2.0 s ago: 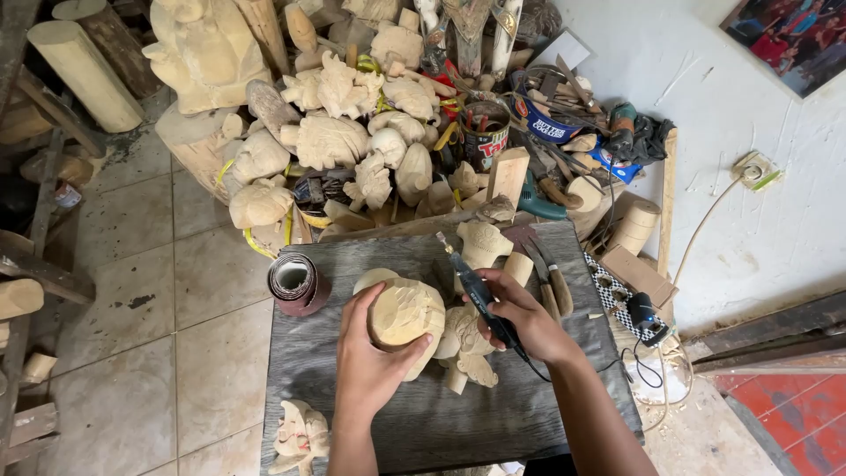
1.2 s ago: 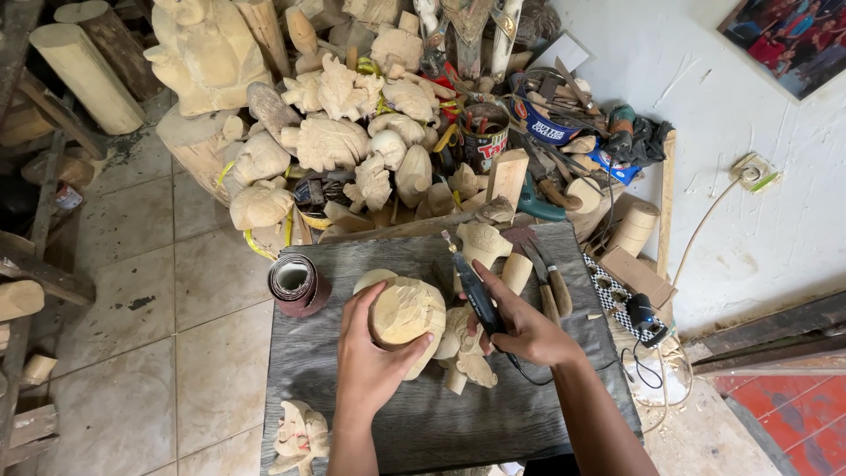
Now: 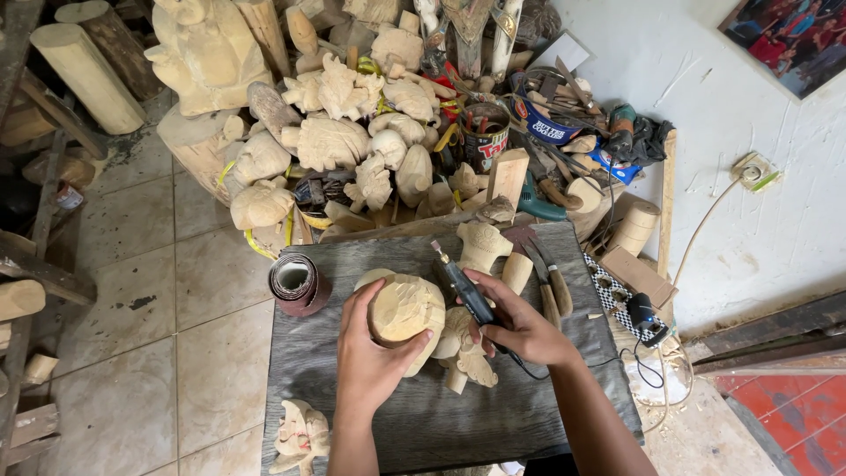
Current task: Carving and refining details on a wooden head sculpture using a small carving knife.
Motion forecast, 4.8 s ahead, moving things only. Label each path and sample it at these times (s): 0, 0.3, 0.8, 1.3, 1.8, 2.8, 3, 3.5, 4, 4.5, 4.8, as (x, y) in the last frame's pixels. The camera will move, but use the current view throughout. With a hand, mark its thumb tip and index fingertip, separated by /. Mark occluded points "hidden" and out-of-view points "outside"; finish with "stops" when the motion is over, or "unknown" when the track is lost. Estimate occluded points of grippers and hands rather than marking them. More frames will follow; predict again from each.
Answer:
black corded rotary carving tool: (469, 295) (471, 302) (469, 308) (465, 313) (466, 313) (473, 312) stops
right hand: (481, 330)/(467, 272) (478, 326)/(465, 280) (478, 330)/(462, 291) (477, 334)/(458, 294) (479, 333)/(459, 294) (484, 332)/(464, 294) stops

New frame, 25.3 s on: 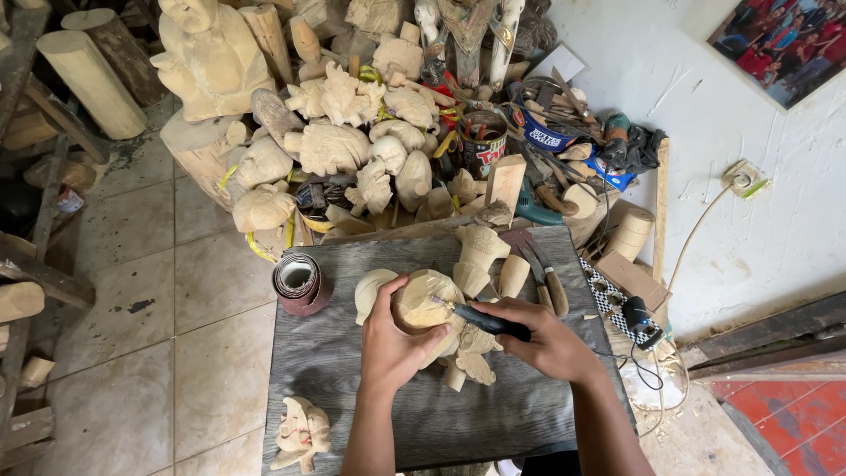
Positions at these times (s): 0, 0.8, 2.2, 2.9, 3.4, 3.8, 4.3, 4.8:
right hand: (504, 339)/(472, 305) (506, 336)/(474, 302) (505, 329)/(477, 292) (507, 326)/(481, 288) (506, 333)/(480, 294) (505, 329)/(480, 293) (504, 331)/(478, 295) (508, 334)/(477, 302)

